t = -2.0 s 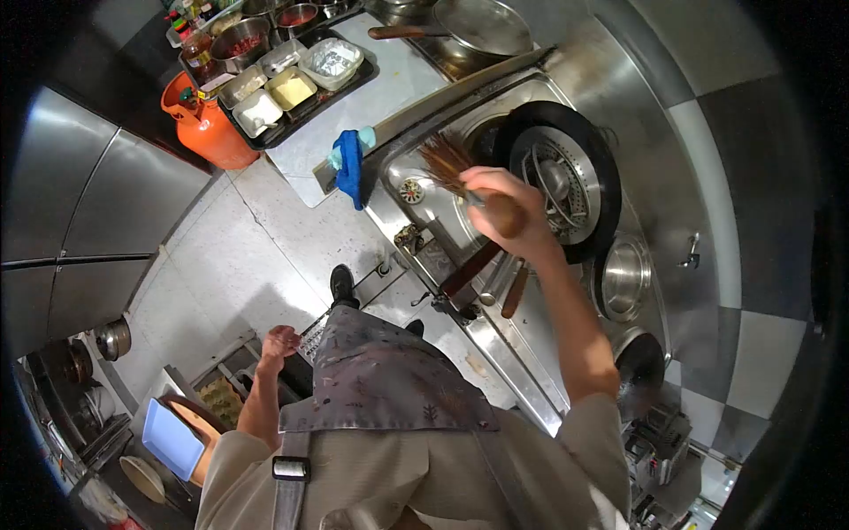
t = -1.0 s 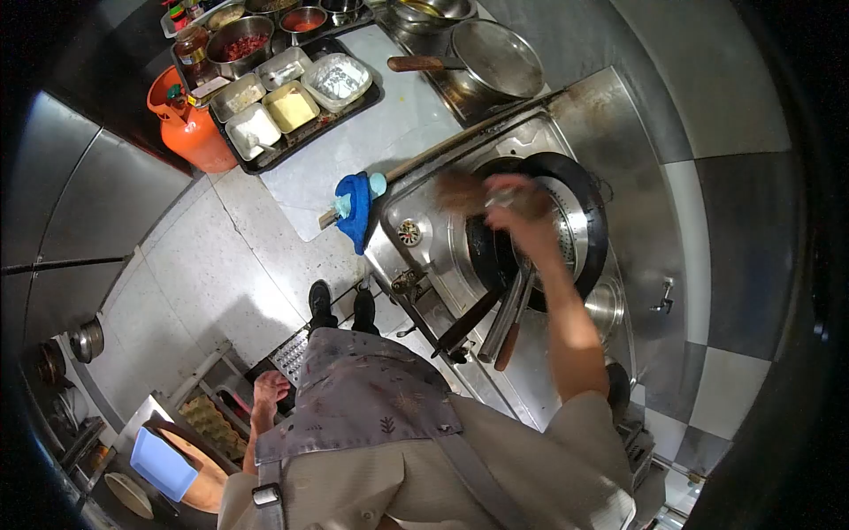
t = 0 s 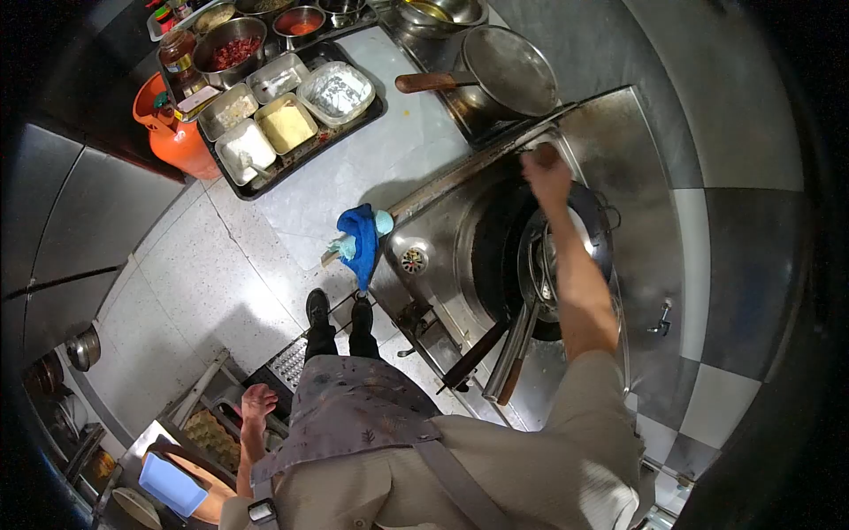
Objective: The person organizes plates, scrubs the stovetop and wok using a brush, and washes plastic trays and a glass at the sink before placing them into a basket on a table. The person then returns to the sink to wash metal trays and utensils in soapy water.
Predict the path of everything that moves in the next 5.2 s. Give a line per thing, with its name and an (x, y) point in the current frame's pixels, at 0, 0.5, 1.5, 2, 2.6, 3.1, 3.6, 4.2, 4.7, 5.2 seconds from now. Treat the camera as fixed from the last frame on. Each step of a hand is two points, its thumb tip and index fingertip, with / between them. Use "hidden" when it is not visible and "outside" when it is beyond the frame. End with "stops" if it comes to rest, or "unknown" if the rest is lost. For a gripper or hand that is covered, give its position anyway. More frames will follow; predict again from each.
bamboo wok brush: (545, 159) (458, 273) (455, 291) (475, 287) (479, 292) (487, 309) (497, 324) (493, 260) (487, 256) (543, 287)
left hand: (261, 380)/(267, 383) (266, 380)/(272, 382) (274, 402)/(276, 402) (275, 403)/(277, 401) (277, 403)/(280, 402) (276, 402)/(278, 401) (277, 404)/(279, 403) (271, 404)/(275, 405) (267, 393)/(270, 392) (266, 379)/(267, 379)
right hand: (526, 155)/(536, 151) (459, 284)/(462, 257) (461, 308)/(464, 287) (478, 300)/(481, 277) (485, 307)/(484, 282) (498, 320)/(493, 298) (509, 327)/(501, 309) (502, 263)/(498, 246) (495, 260)/(493, 243) (561, 297)/(566, 274)

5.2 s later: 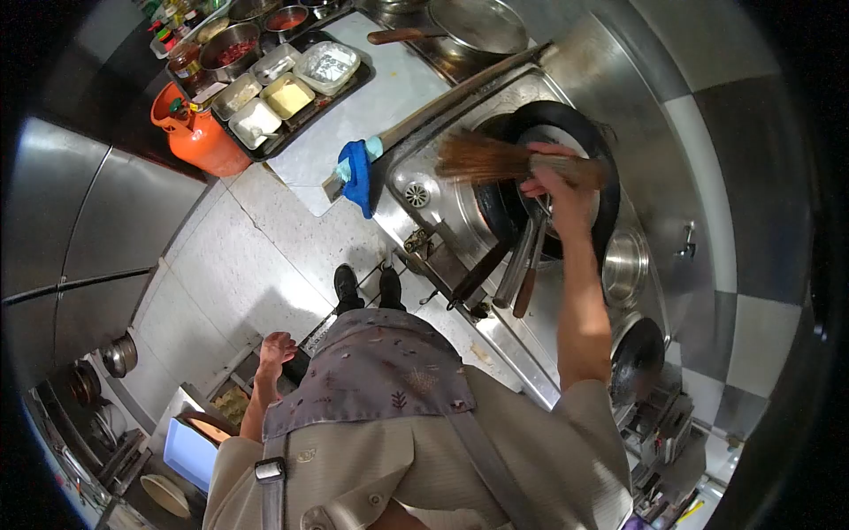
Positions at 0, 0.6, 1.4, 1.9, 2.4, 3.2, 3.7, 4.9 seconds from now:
bamboo wok brush: (520, 162) (608, 349) (542, 301) (625, 290) (451, 198) (462, 222) (602, 174) hidden
left hand: (287, 333)/(289, 335) (281, 292)/(284, 294) (277, 306)/(281, 309) (282, 295)/(284, 298) (274, 320)/(278, 321) (266, 288)/(269, 288) (269, 308)/(271, 308) (276, 382)/(280, 384)
right hand: (540, 166)/(541, 147) (610, 356)/(616, 353) (545, 300)/(554, 292) (640, 317)/(657, 302) (445, 191)/(454, 193) (446, 234)/(458, 212) (581, 219)/(588, 187) (324, 146)/(312, 127)

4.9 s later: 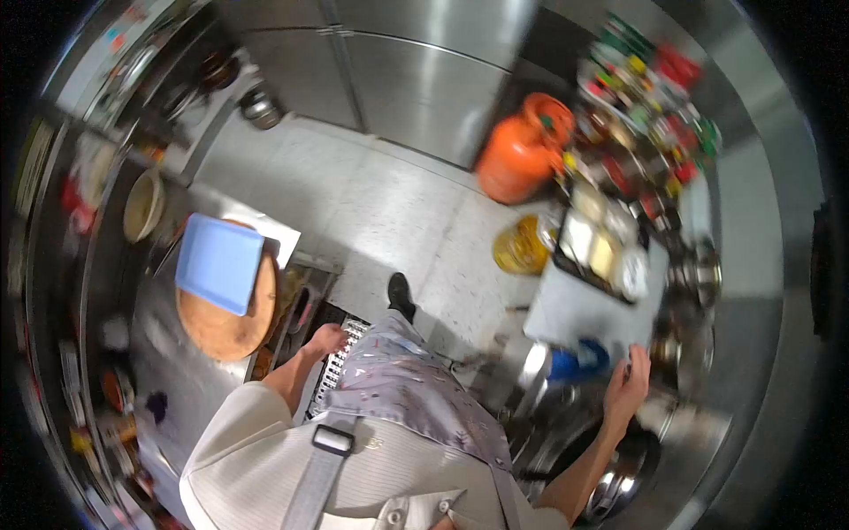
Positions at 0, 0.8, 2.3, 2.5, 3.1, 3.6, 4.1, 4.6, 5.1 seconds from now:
light blue plastic tray: (219, 262) (219, 262) (202, 107) (190, 91) (152, 77) (138, 79) (132, 71) (142, 61) (148, 28)
left hand: (344, 336)/(342, 340) (302, 223)/(307, 227) (183, 109)/(181, 113) (165, 85)/(167, 93) (129, 84)/(132, 86) (119, 90)/(122, 90) (112, 80)/(114, 81) (126, 73)/(124, 77) (121, 80)/(122, 79)
right hand: (623, 360)/(632, 345) (365, 126)/(355, 125) (218, 68)/(222, 73) (207, 58)/(209, 61) (173, 52)/(173, 55) (154, 54)/(156, 54) (148, 50)/(150, 48) (157, 43)/(156, 42) (170, 19)/(172, 17)

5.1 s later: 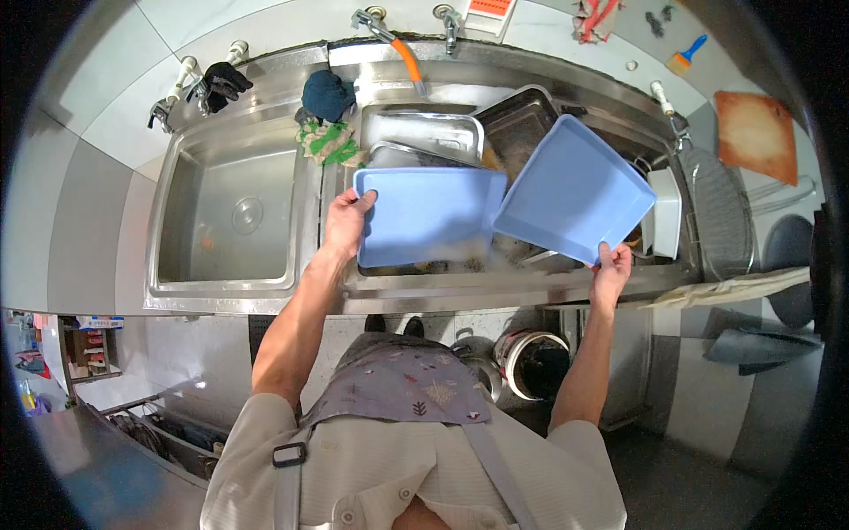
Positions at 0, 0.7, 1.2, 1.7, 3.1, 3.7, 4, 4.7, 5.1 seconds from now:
light blue plastic tray: (574, 191) (571, 215) (488, 163) (217, 195) (226, 191) (252, 228) (255, 221) (259, 191) (238, 205)
light blue plastic tray: (428, 216) (412, 201) (309, 215) (191, 214) hidden (229, 197) (217, 202) (188, 218) (201, 220)
left hand: (374, 192)/(377, 191) (353, 222)/(352, 210) (275, 260)/(264, 246) (184, 216)/(189, 213) (192, 198)/(209, 194) (215, 214)/(221, 212) (223, 217)/(228, 218) (170, 205)/(176, 214) (191, 199)/(211, 211)
right hand: (604, 243)/(610, 251) (613, 256)/(615, 263) (542, 205)/(548, 207) (259, 171)/(263, 163) (257, 169)/(255, 156) (289, 219)/(298, 211) (281, 224)/(297, 223) (294, 182)/(302, 174) (262, 205)/(286, 202)

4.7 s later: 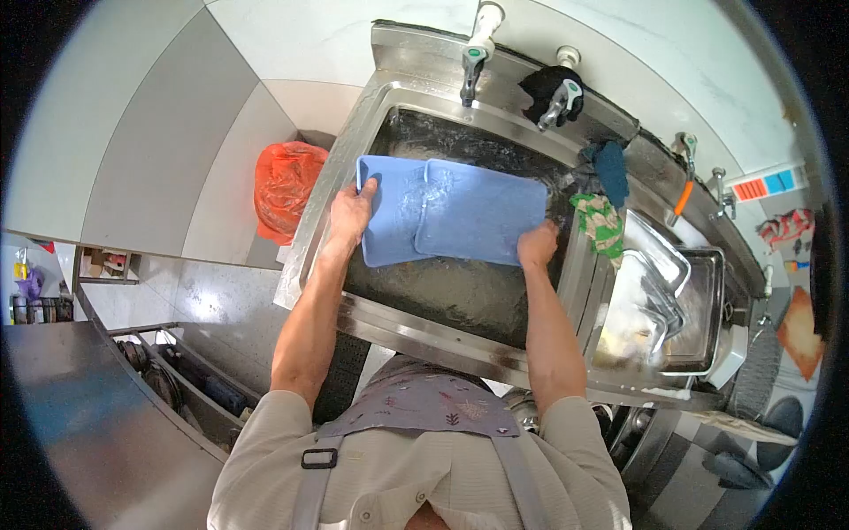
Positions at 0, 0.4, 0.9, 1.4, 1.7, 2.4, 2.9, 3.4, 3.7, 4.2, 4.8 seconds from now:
light blue plastic tray: (482, 212) (456, 220) (469, 221) (478, 211) (455, 223) (477, 214) (462, 204) (422, 184) (443, 203) (463, 227) (477, 221)
light blue plastic tray: (395, 211) (402, 215) hidden hidden hidden hidden (521, 195) (479, 226) (488, 250) (523, 258) (485, 158)
left hand: (375, 183)/(367, 191) (404, 186)/(410, 205) (416, 203)/(411, 196) (428, 194)/(418, 181) (419, 199)/(417, 194) (419, 205)/(419, 210) (407, 195)/(409, 194) (392, 192)/(390, 197) (395, 191)/(385, 197) (420, 206)/(416, 214) (409, 180)/(404, 183)
right hand: (535, 232)/(543, 225) (487, 234)/(500, 236) (521, 233)/(534, 220) (427, 206)/(434, 184) (478, 243)/(477, 220) (536, 194)/(527, 188) (529, 202)/(530, 181) (515, 233)/(525, 241) (507, 243)/(510, 249) (525, 214)/(517, 224) (551, 199)/(528, 201)

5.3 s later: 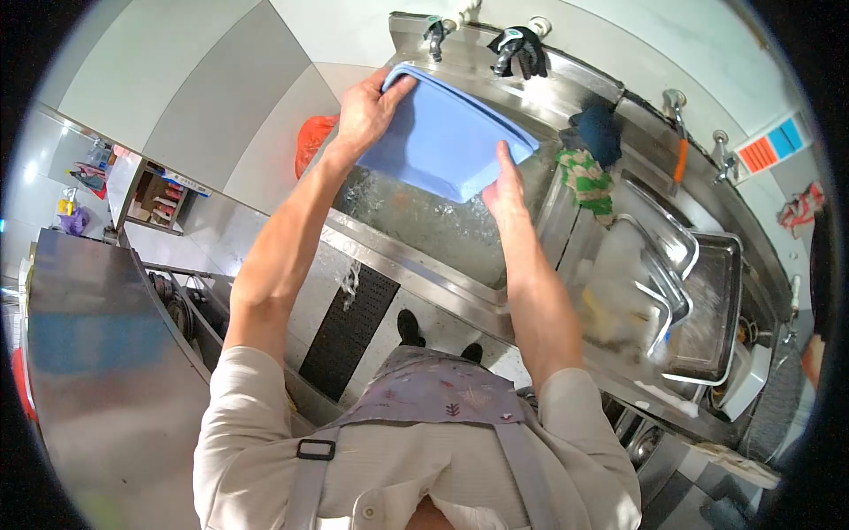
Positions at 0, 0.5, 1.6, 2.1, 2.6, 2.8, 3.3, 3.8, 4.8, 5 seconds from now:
light blue plastic tray: (440, 138) (377, 110) (226, 158) (194, 211) (225, 284) (234, 296) (212, 307) (197, 326) (169, 294) (164, 280)
clear drinking glass: hidden hidden (402, 167) (479, 154) (459, 151) (442, 111) (439, 41) (385, 123) (175, 227) (158, 211)
left hand: (412, 83)/(404, 78) (341, 86)/(337, 77) (191, 172)/(180, 169) (159, 233)/(153, 233) (198, 307)/(198, 307) (211, 318)/(212, 317) (196, 324)/(196, 326) (192, 333)/(188, 340) (163, 312)/(167, 315) (159, 297)/(162, 301)
right hand: (500, 143)/(491, 140) (454, 121)/(448, 115) (400, 186)/(406, 154) (467, 167)/(490, 149) (454, 154)/(466, 153) (437, 128)/(451, 106) (422, 58)/(455, 12) (390, 136)/(393, 90) (179, 233)/(173, 215) (161, 217)/(156, 201)

